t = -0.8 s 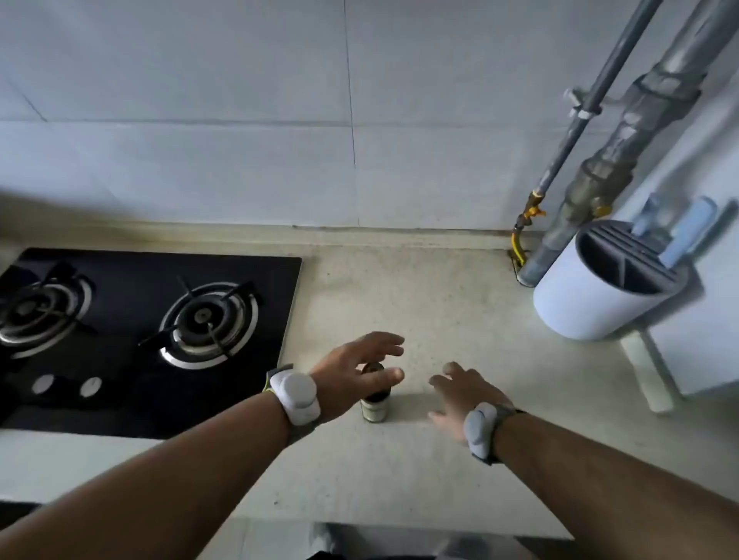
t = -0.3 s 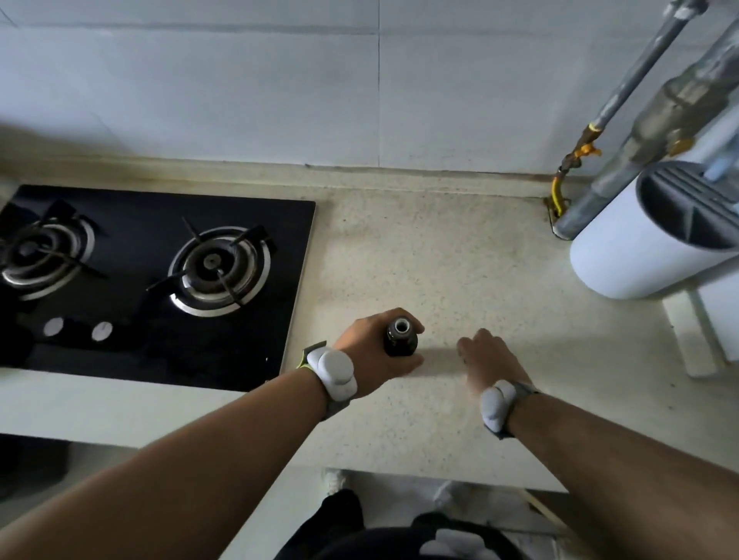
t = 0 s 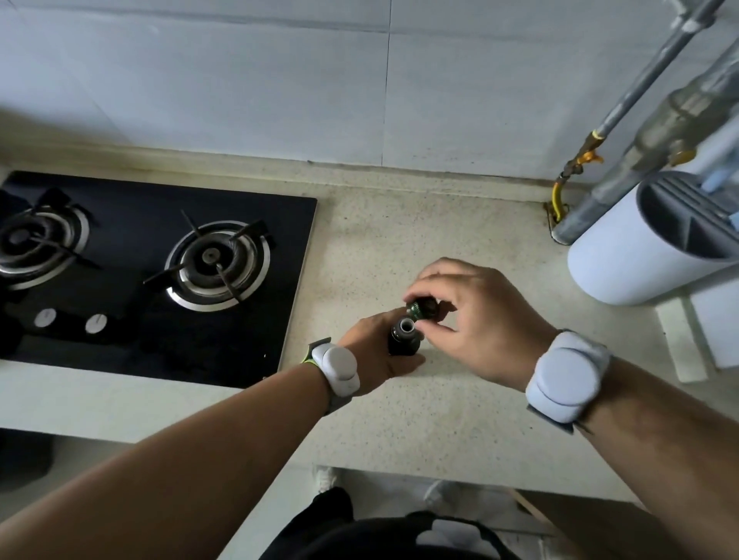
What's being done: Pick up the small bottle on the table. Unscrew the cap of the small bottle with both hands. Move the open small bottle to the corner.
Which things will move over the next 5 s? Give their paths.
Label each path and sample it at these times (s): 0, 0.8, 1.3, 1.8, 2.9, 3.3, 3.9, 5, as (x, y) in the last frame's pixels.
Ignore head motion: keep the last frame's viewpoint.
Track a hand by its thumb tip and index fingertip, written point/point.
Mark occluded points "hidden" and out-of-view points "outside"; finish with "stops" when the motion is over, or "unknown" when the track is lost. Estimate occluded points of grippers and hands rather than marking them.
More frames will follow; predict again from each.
small dark glass bottle: (404, 339) (403, 343) (400, 344) (399, 344) (403, 343) (402, 343) (415, 296) (442, 136)
dark bottle cap: (423, 308) (405, 330) (402, 329) (406, 323) (405, 330) (405, 328) (427, 278) (446, 105)
left hand: (420, 357)/(421, 329) (426, 355)/(429, 339) (418, 355)/(416, 344) (419, 354)/(428, 333) (421, 355)/(422, 338) (419, 352)/(423, 331) (431, 321)/(429, 293) (460, 144)/(446, 137)
right hand: (419, 322)/(405, 302) (406, 335)/(405, 320) (392, 329)/(414, 318) (377, 329)/(418, 312) (402, 334)/(406, 314) (400, 333)/(404, 313) (423, 288)/(416, 256) (442, 115)/(448, 107)

